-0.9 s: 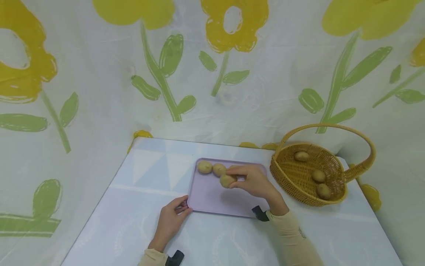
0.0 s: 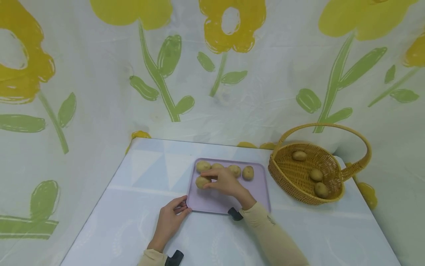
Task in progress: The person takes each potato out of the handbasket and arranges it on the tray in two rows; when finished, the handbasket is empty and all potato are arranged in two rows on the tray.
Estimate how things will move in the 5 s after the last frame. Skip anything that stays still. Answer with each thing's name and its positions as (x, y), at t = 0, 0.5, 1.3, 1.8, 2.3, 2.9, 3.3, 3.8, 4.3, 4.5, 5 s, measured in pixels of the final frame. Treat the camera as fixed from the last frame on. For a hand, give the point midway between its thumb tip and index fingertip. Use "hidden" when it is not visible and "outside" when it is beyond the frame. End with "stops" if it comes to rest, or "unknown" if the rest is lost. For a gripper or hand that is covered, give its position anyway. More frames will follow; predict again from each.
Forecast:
right hand: (200, 183) (197, 181) (197, 181) (197, 181) (199, 177) (223, 167) (249, 165) (281, 159) (300, 159) (303, 159) (307, 160)

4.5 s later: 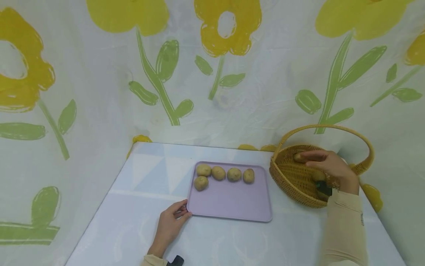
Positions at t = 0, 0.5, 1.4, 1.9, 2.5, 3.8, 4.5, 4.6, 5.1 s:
potato: (318, 176) (318, 176) (318, 176) (318, 177) (319, 176) (305, 170) (295, 165) (292, 164) (274, 166)
right hand: (303, 160) (308, 162) (310, 169) (311, 171) (313, 174) (299, 167) (291, 163) (289, 163) (271, 165)

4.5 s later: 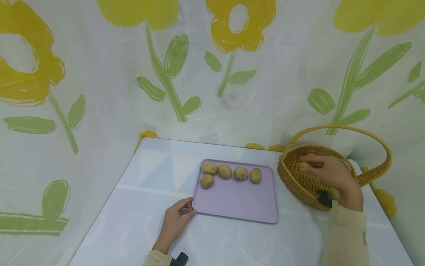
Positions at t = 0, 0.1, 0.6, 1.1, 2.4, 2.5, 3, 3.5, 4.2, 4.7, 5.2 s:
potato: (305, 167) (303, 166) (284, 167) (250, 176) (221, 182) stops
right hand: (301, 164) (299, 164) (280, 166) (247, 177) (215, 184) (215, 184) (214, 188) (215, 188) (214, 186) (223, 179) (246, 178)

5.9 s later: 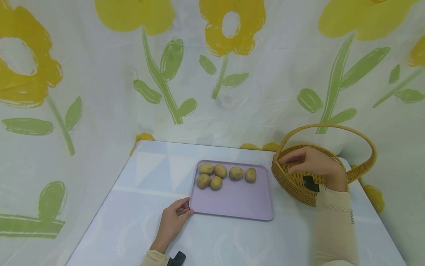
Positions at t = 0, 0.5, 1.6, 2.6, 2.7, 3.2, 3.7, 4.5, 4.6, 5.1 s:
potato: (324, 192) (324, 192) (324, 192) (324, 192) (324, 192) (324, 192) (323, 190) (320, 189) (317, 187) (309, 178)
right hand: (284, 167) (299, 169) (310, 175) (313, 184) (314, 185) (318, 186) (318, 188) (315, 186) (312, 184) (304, 176)

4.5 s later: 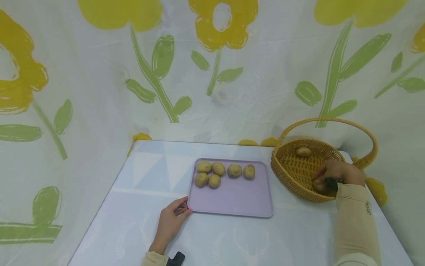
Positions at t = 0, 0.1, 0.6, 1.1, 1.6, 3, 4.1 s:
potato: (319, 185) (316, 183) (308, 175) (302, 164) (292, 160) (248, 171) (230, 179)
right hand: (315, 182) (312, 180) (303, 172) (302, 161) (294, 156) (251, 169) (227, 179)

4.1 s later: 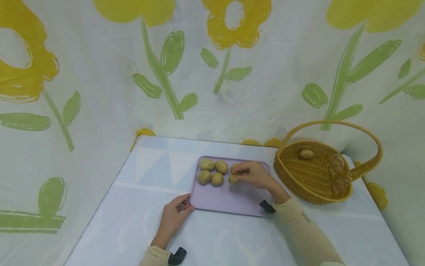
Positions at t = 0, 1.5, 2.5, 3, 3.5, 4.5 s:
right hand: (231, 178) (226, 181) (246, 171) (271, 165) (295, 159) (314, 155)

